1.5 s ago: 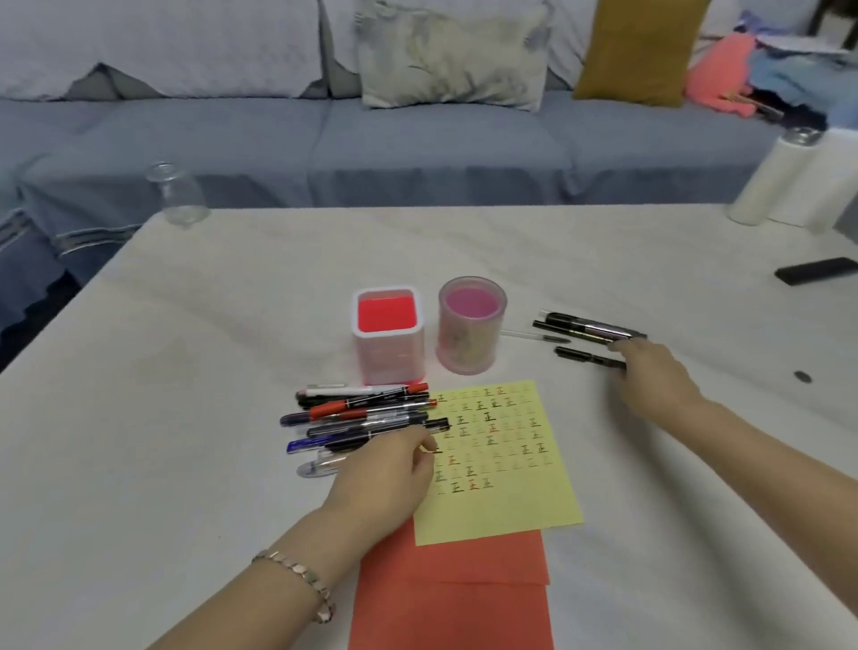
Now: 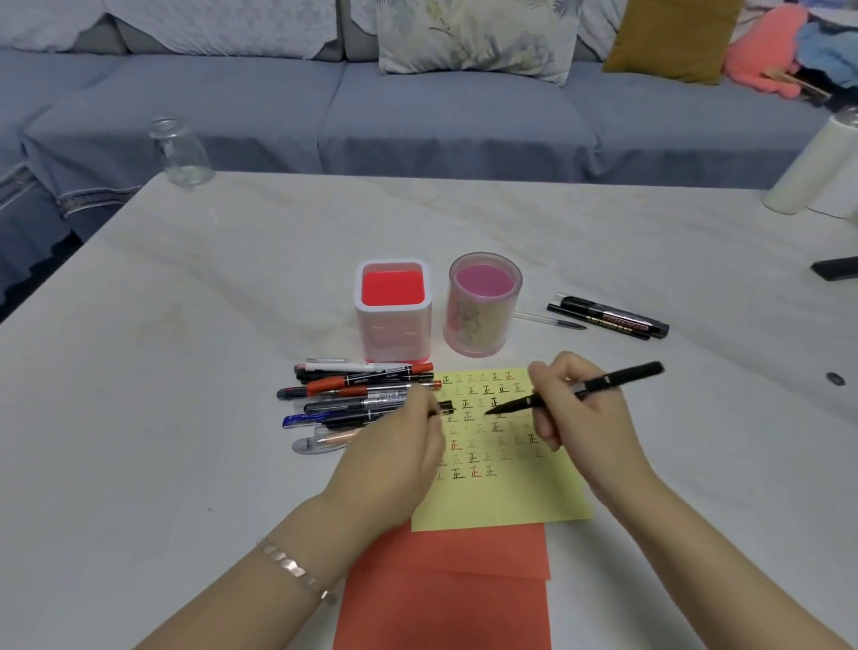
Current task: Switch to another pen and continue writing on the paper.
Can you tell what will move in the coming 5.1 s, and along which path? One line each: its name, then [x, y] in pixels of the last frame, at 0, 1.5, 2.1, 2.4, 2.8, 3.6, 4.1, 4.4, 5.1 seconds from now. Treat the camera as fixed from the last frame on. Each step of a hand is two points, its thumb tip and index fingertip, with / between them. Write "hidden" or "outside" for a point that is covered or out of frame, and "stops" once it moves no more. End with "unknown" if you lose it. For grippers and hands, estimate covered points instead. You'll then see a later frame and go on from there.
slim black twin-tip marker: [576, 389] [581, 458] [578, 458] [576, 458] [578, 458] [573, 458] [592, 455] [588, 450] [567, 446]
slim black marker cap with clip: [434, 413] [385, 446] [385, 446] [385, 446] [385, 446] [385, 446] [385, 446] [397, 447] [435, 449]
left hand: [445, 406]/[440, 414] [502, 501]/[489, 448] [502, 503]/[490, 448] [502, 501]/[489, 448] [502, 502]/[489, 447] [502, 501]/[489, 447] [500, 495]/[490, 450] [408, 452]/[419, 427] [448, 451]/[451, 444]
right hand: [528, 363]/[551, 400] [529, 433]/[540, 474] [529, 436]/[540, 474] [528, 438]/[540, 474] [530, 441]/[543, 475] [524, 444]/[536, 478] [540, 421]/[548, 463] [528, 418]/[546, 459] [562, 400]/[502, 440]

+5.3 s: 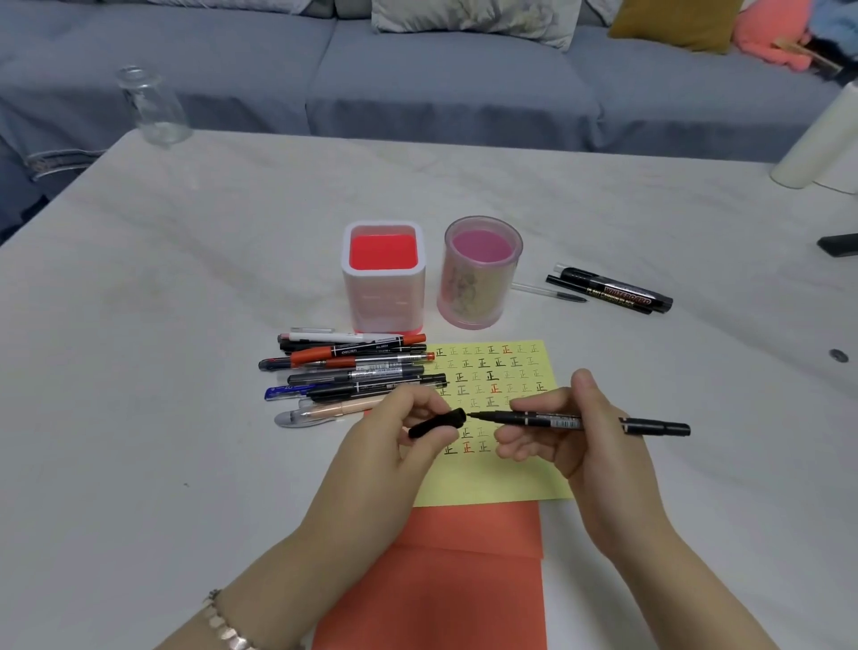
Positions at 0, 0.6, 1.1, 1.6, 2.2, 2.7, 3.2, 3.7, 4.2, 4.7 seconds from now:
slim black twin-tip marker: [581, 422] [646, 415] [513, 339] [350, 359] [367, 367] stops
slim black marker cap with clip: [437, 423] [556, 438] hidden hidden hidden hidden hidden hidden hidden hidden
translucent pen with black ends: [536, 290] [536, 290] [536, 290] [533, 303] [633, 377] [609, 420] [599, 436] stops
left hand: [454, 424]/[457, 420] [549, 433]/[526, 440] [489, 359]/[473, 365] [323, 371]/[325, 377] [490, 457]/[478, 418] [510, 472]/[501, 421] stops
right hand: [575, 373]/[507, 415] [563, 393]/[581, 438] [512, 369]/[508, 350] [555, 310]/[544, 304] [585, 346]/[598, 385] [534, 382]/[553, 422] [549, 407]/[568, 449] [545, 408]/[564, 448] [545, 409]/[565, 447] [544, 416]/[566, 448]

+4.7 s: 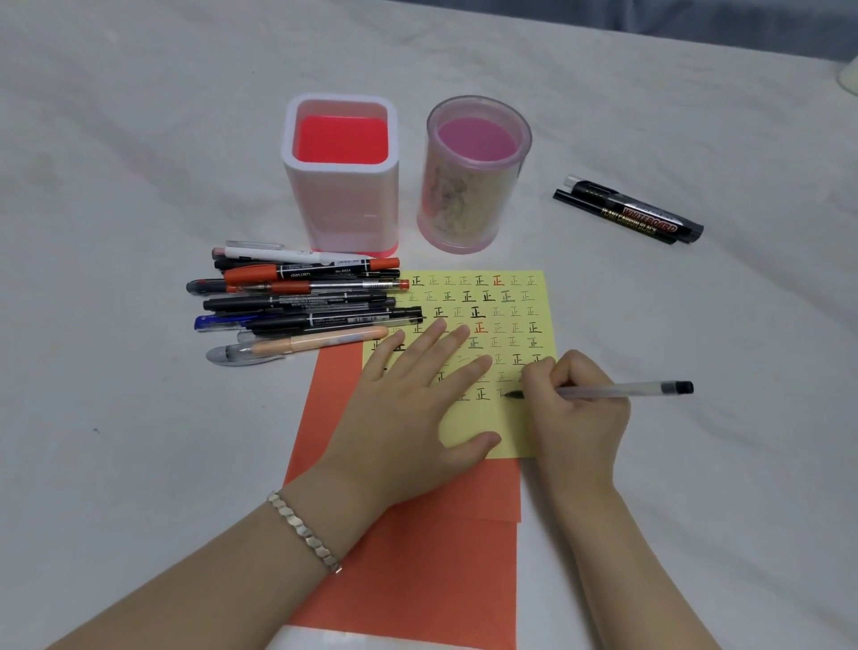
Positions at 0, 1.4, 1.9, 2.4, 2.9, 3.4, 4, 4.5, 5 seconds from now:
translucent pen with black ends: [599, 391] [633, 389] [472, 374] [328, 282] [334, 287] [325, 288] [314, 290] stops
black brush pen with gold lettering: [614, 217] [614, 217] [614, 217] [614, 217] [605, 209] [602, 231] [547, 296] [571, 319] [673, 363]
left hand: [493, 432]/[485, 359] [495, 432]/[482, 365] [472, 370]/[475, 363] [317, 282]/[319, 302] [305, 326]/[318, 300] [400, 284]/[413, 248] [482, 317]/[496, 314] [520, 345]/[531, 353] [363, 388]/[393, 347]
right hand: [536, 363]/[560, 403] [558, 335]/[557, 364] [463, 353]/[453, 271] [432, 342]/[403, 267] [620, 229]/[602, 210] [601, 230]/[599, 230] [537, 319]/[526, 304] [520, 261]/[526, 335] [628, 321]/[604, 348]

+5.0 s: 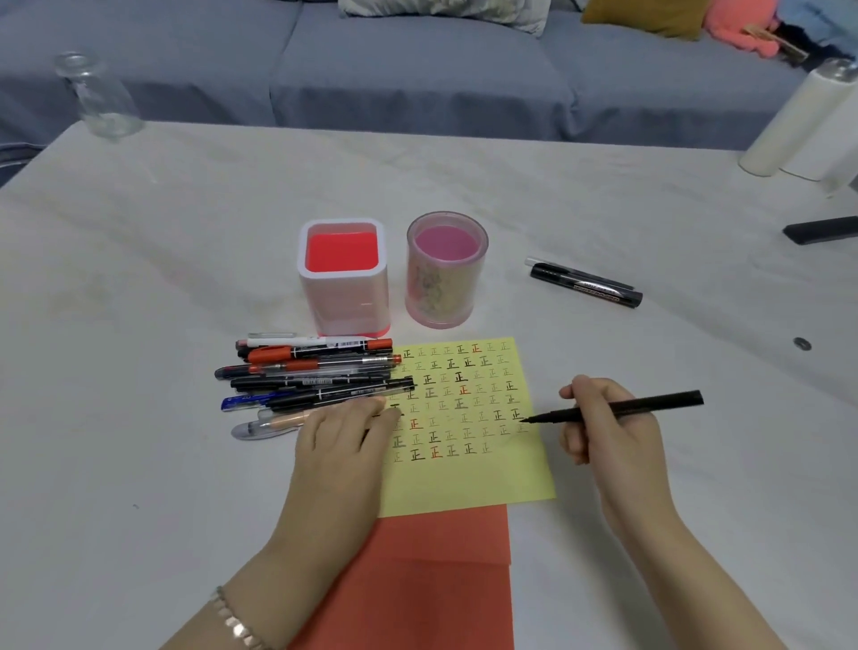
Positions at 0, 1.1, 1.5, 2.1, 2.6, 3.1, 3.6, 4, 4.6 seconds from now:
black brush pen with gold lettering: [613, 409] [557, 432] [534, 431] stops
yellow paper with written characters: [449, 423] [418, 425] stops
left hand: [366, 451]/[390, 413] [472, 484]/[452, 418] stops
right hand: [577, 377]/[560, 401] [528, 389]/[506, 416] [496, 399]/[512, 451] [491, 413]/[504, 455] [498, 411]/[511, 451] [495, 417]/[513, 453] [496, 415]/[512, 452] [496, 420]/[514, 455] [505, 422]/[518, 454]

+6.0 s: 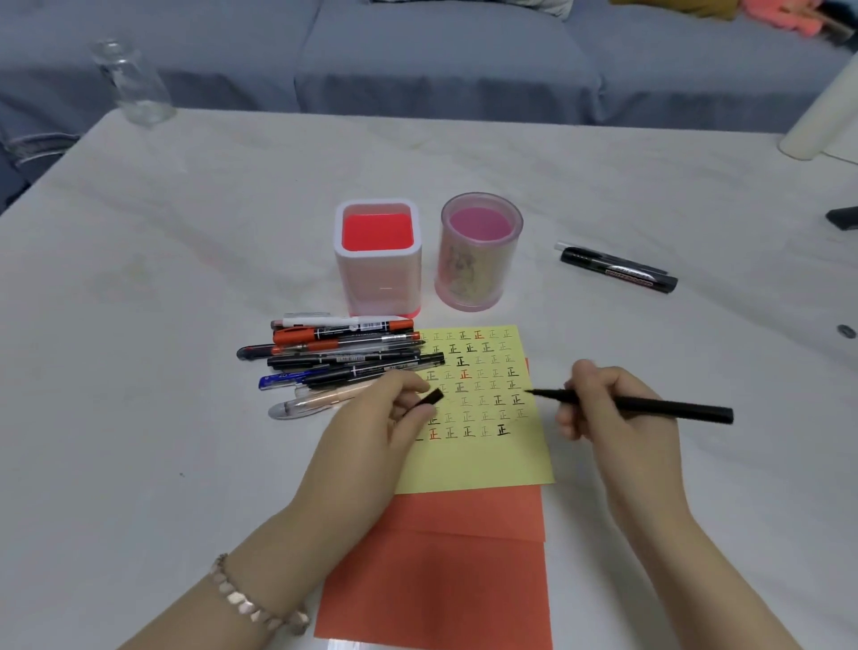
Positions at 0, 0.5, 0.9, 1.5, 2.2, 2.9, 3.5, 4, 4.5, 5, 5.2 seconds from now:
black brush pen with gold lettering: [630, 405] [628, 413] [627, 420] [603, 408] [378, 342] [367, 364] stops
small black brush pen cap: [428, 401] [472, 420] [485, 424] [523, 430] hidden hidden hidden hidden hidden hidden hidden
thick black marker with barcode label: [618, 271] [618, 271] [618, 271] [618, 271] [618, 271] [563, 322] [577, 371] [625, 390] [653, 408] [624, 407] [608, 418]
left hand: [432, 404]/[442, 394] [486, 422]/[507, 412] [501, 425]/[524, 418] [529, 413]/[524, 454] [352, 346]/[359, 351] [486, 375]/[485, 310] [537, 410]/[538, 389] [443, 402]/[456, 379] [501, 442]/[492, 399] [516, 460]/[510, 408] [516, 460]/[511, 407]
right hand: [580, 357]/[567, 396] [621, 355]/[561, 406] [613, 362]/[557, 414] [568, 357]/[546, 415] [618, 293]/[605, 274] [558, 328]/[560, 321] [489, 348]/[540, 385] [564, 352]/[594, 391] [605, 368]/[591, 382] [573, 375]/[588, 415] [561, 388]/[569, 417]

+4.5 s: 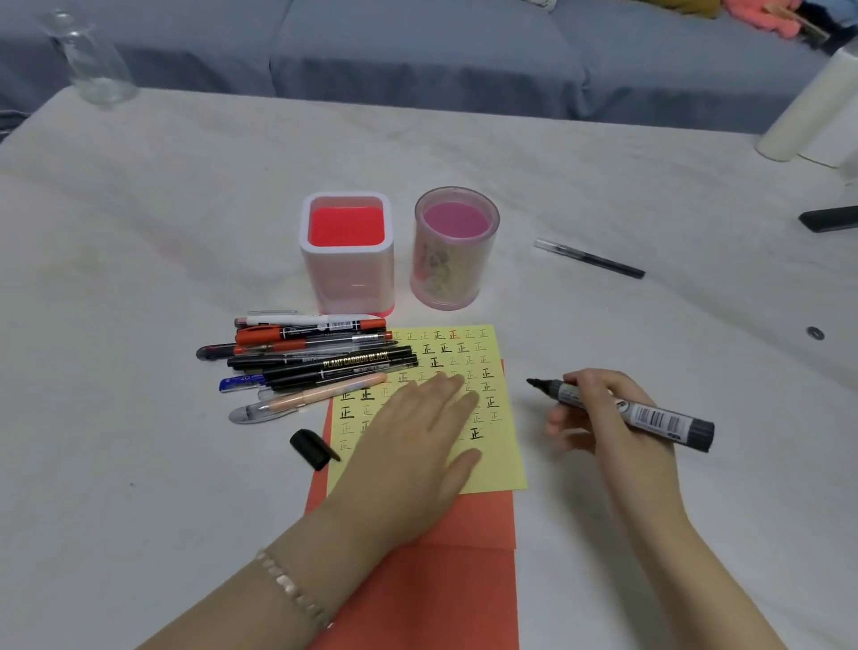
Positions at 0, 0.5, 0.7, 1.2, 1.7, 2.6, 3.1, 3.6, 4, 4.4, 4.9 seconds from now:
thick black marker with barcode label: [623, 411] [594, 409] [578, 419] [573, 424] [571, 422] [574, 419] [571, 419] [566, 421] [591, 424] [586, 406] [547, 412]
left hand: [472, 445]/[465, 400] [488, 463]/[484, 409] [488, 463]/[484, 407] [490, 461]/[485, 404] [489, 461]/[485, 402] [489, 458]/[485, 399] [489, 458]/[485, 399] [489, 458]/[485, 398] [487, 461]/[483, 404] [458, 435]/[466, 398] [320, 448]/[335, 428]
right hand: [577, 371]/[563, 384] [546, 377]/[559, 418] [534, 389]/[540, 420] [527, 394]/[542, 430] [525, 394]/[538, 426] [530, 396]/[544, 430] [524, 397]/[536, 428] [519, 402]/[531, 431] [545, 404]/[553, 423] [537, 374]/[541, 387] [478, 390]/[498, 413]

